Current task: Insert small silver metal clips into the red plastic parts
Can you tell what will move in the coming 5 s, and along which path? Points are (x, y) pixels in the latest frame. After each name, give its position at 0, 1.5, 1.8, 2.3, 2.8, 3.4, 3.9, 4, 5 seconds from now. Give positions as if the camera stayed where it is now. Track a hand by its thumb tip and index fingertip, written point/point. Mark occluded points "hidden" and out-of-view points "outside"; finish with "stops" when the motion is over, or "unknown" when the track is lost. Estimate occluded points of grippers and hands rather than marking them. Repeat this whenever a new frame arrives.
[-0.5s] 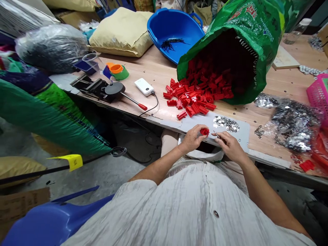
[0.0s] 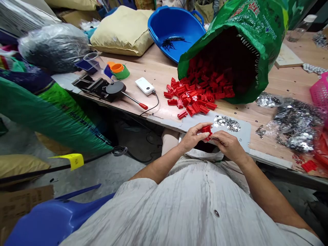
small yellow-handled screwdriver: (217, 139) (225, 137) (222, 136) (216, 138) (211, 136) (214, 137) (210, 136) hidden hidden
left hand: (210, 134)/(213, 124) (213, 140)/(214, 129) (211, 139)/(212, 127) (207, 136)/(210, 129) (207, 136)/(210, 128) (207, 136)/(210, 129) (206, 136)/(211, 129) (207, 136)/(212, 128) (206, 133)/(202, 137)
right hand: (213, 140)/(208, 138) (215, 140)/(219, 140) (215, 137)/(215, 134) (214, 138)/(211, 136) (213, 138)/(210, 136) (212, 137)/(209, 136) (211, 138)/(207, 137) (211, 137)/(207, 136) (213, 143)/(209, 133)

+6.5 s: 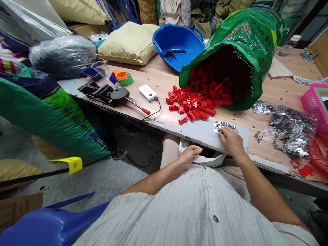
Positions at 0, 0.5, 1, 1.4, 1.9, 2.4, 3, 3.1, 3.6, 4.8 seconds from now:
red plastic part: (183, 120) (182, 120) (188, 124) (200, 134) (207, 142) (207, 142) (207, 138) (209, 136) (207, 141) (210, 142)
small yellow-handled screwdriver: hidden hidden hidden (223, 132) (220, 135) (221, 137) (219, 141) (221, 141) (260, 141) (231, 145)
left hand: (204, 149)/(200, 150) (184, 123)/(182, 116) (187, 125)/(187, 124) (198, 134)/(200, 129) (205, 141)/(207, 139) (205, 140)/(207, 139) (205, 136)/(209, 137) (209, 140)/(209, 133) (212, 144)/(209, 136) (215, 147)/(213, 138)
right hand: (220, 133)/(218, 131) (217, 132)/(217, 132) (219, 132)/(218, 131) (217, 133)/(216, 133) (210, 136)/(211, 137) (211, 137)/(211, 138) (214, 141)/(211, 141) (214, 141)/(212, 141) (253, 140)/(250, 138) (224, 144)/(222, 144)

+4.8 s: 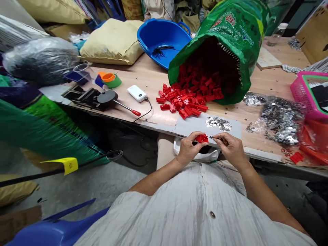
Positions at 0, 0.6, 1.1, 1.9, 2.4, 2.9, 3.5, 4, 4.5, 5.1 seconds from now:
red plastic part: (202, 139) (202, 141) (201, 140) (199, 135) (199, 133) (200, 137) (197, 133) (198, 134) (198, 134) (199, 138)
small yellow-handled screwdriver: (222, 139) (216, 143) (223, 136) (210, 139) (211, 138) (212, 137) (214, 135) (207, 138) hidden hidden
left hand: (207, 143)/(204, 135) (208, 145)/(207, 137) (207, 145)/(204, 136) (203, 140)/(205, 131) (203, 139)/(203, 128) (204, 140)/(205, 129) (201, 139)/(202, 130) (200, 138)/(204, 131) (201, 139)/(203, 132) (197, 132)/(197, 136)
right hand: (215, 139)/(214, 139) (209, 142)/(207, 142) (217, 139)/(211, 134) (209, 140)/(206, 139) (206, 140)/(203, 136) (207, 142)/(205, 143) (211, 136)/(207, 131) (206, 139)/(203, 139) (205, 139)/(203, 138) (204, 143)/(200, 134)

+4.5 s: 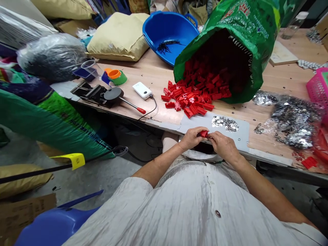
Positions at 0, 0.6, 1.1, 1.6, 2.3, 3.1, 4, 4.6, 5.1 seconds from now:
red plastic part: (203, 134) (206, 138) (206, 139) (201, 138) (201, 140) (204, 140) (202, 132) stops
small yellow-handled screwdriver: hidden hidden hidden (225, 133) (223, 131) (221, 135) (214, 138) (209, 137) (216, 137)
left hand: (207, 139)/(209, 132) (203, 132)/(204, 136) (204, 133)/(204, 136) (206, 142)/(199, 134) (208, 145)/(205, 135) (211, 146)/(207, 135) (205, 138)/(210, 128) (204, 137)/(208, 131) (206, 133)/(202, 132)
right hand: (211, 139)/(208, 138) (210, 143)/(207, 134) (207, 143)/(207, 135) (221, 133)/(220, 132) (218, 133)/(219, 133) (213, 137)/(214, 137) (212, 138)/(208, 137) (210, 137)/(207, 138) (214, 140)/(210, 132)

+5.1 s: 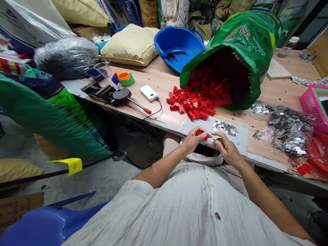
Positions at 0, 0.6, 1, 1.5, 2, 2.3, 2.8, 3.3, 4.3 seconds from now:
red plastic part: (203, 135) (209, 140) (204, 147) hidden hidden hidden hidden hidden hidden
red plastic part: (192, 115) (192, 115) (192, 115) (192, 115) (190, 115) (191, 117) (202, 126) (211, 138) (214, 143)
small yellow-handled screwdriver: (217, 139) hidden hidden hidden hidden (259, 140) (250, 144) (239, 143) (233, 145)
left hand: (208, 134)/(205, 134) (207, 134)/(208, 137) (206, 143)/(202, 146) (205, 149)/(202, 147) (193, 119)/(189, 109) (194, 120)/(192, 113) (204, 127)/(204, 122) (215, 144)/(215, 141) (215, 139)/(218, 140)
right hand: (215, 141)/(211, 134) (214, 142)/(210, 137) (221, 144)/(214, 139) (258, 140)/(257, 138) (256, 138)/(257, 138) (253, 139)/(253, 139) (241, 143)/(239, 143) (229, 142)/(228, 142) (224, 142)/(220, 141)

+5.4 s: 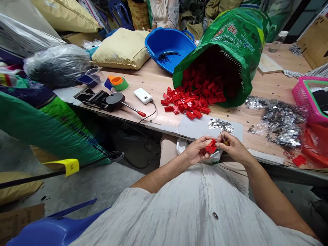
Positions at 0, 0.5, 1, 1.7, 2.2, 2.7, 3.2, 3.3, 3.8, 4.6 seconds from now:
red plastic part: (211, 146) (213, 144) (212, 146) (206, 142) (203, 139) (206, 137) (209, 139) stops
small yellow-handled screwdriver: (223, 139) (227, 140) (225, 145) (231, 131) (229, 129) (228, 133) (223, 137) (224, 137) (221, 143) (223, 142)
left hand: (213, 141)/(215, 140) (216, 147)/(217, 141) (215, 150)/(215, 144) (207, 145)/(207, 137) (205, 142)/(205, 134) (209, 141)/(208, 131) (213, 144)/(213, 136) (212, 143)/(211, 134) (210, 140)/(210, 132) (210, 141)/(210, 132)
right hand: (215, 143)/(219, 143) (218, 143)/(222, 144) (216, 147)/(215, 142) (226, 132)/(225, 132) (224, 129)/(224, 130) (219, 135)/(218, 134) (214, 139)/(217, 139) (216, 138)/(217, 139) (215, 143)/(211, 141) (215, 144)/(214, 140)

